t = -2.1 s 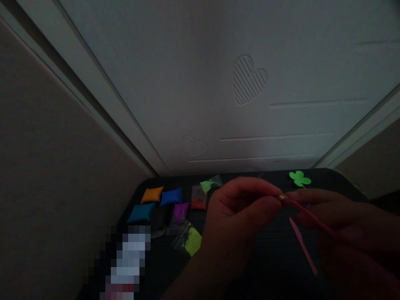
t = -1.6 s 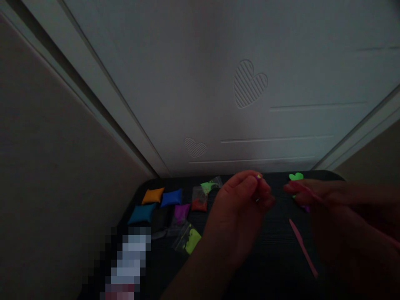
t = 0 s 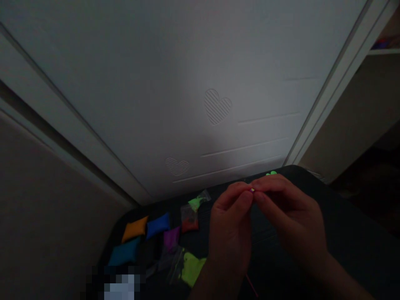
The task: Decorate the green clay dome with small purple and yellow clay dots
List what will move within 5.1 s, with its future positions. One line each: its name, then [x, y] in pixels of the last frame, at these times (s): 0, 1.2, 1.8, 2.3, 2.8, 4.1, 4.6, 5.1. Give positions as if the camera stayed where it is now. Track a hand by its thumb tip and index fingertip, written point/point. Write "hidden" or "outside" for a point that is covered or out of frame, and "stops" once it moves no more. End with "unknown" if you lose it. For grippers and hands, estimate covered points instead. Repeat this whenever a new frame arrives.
green clay mushroom dome with dots: [241, 202] [241, 202] [241, 202] [241, 202] hidden outside hidden hidden
small purple and yellow clay dot: [252, 190] [251, 189] [281, 193] [291, 265] [295, 276] outside hidden hidden
left hand: [250, 195]/[249, 188] [248, 194]/[249, 191] [237, 186]/[233, 181] [239, 207]/[232, 200] unknown
right hand: [255, 196]/[253, 193] [254, 195]/[253, 192] [283, 197]/[280, 197] [294, 269]/[291, 273] [298, 280]/[294, 281] outside/[275, 290] unknown

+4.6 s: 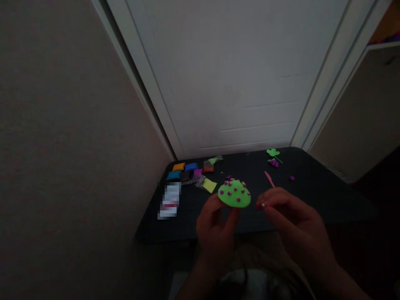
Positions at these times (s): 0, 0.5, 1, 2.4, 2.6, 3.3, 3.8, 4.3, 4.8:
green clay mushroom dome with dots: [234, 194] [244, 205] [244, 202] [247, 192] [246, 192] [242, 195] [244, 198] stops
small purple and yellow clay dot: [263, 205] [264, 212] [268, 215] [263, 210] [264, 210] [265, 210] [258, 205] stops
left hand: [236, 209]/[229, 202] [245, 219]/[242, 212] [245, 216]/[248, 209] [247, 208]/[249, 206] [246, 208]/[249, 207] [244, 211]/[249, 207] [246, 211]/[251, 206] [245, 212]/[250, 204] [246, 215]/[252, 204]
right hand: [263, 210]/[266, 211] [267, 219]/[267, 219] [271, 223]/[270, 221] [266, 218]/[267, 217] [268, 217]/[268, 216] [267, 217]/[267, 217] [262, 212]/[262, 211] stops

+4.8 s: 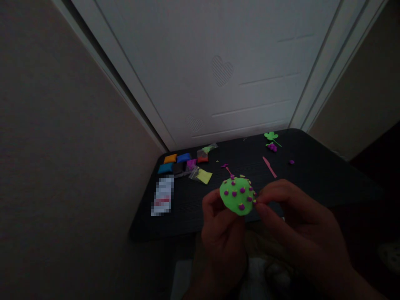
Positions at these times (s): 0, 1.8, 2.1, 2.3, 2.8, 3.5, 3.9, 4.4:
green clay mushroom dome with dots: [237, 196] [242, 193] [242, 191] [238, 184] [233, 173] [242, 173] [243, 176] [239, 181]
small purple and yellow clay dot: [254, 202] [254, 203] [250, 201] [242, 189] hidden hidden hidden hidden
left hand: [242, 211]/[248, 201] [248, 211]/[254, 207] [247, 205]/[247, 204] [240, 200]/[237, 202] [234, 181]/[229, 171] [238, 180]/[240, 173] [228, 182]/[229, 177] [230, 184]/[231, 179]
right hand: [259, 208]/[259, 211] [263, 220]/[260, 213] [269, 216]/[267, 214] [272, 214]/[271, 206] [252, 186]/[249, 180] [243, 181]/[240, 173] [245, 183]/[245, 174] [245, 188]/[243, 177]

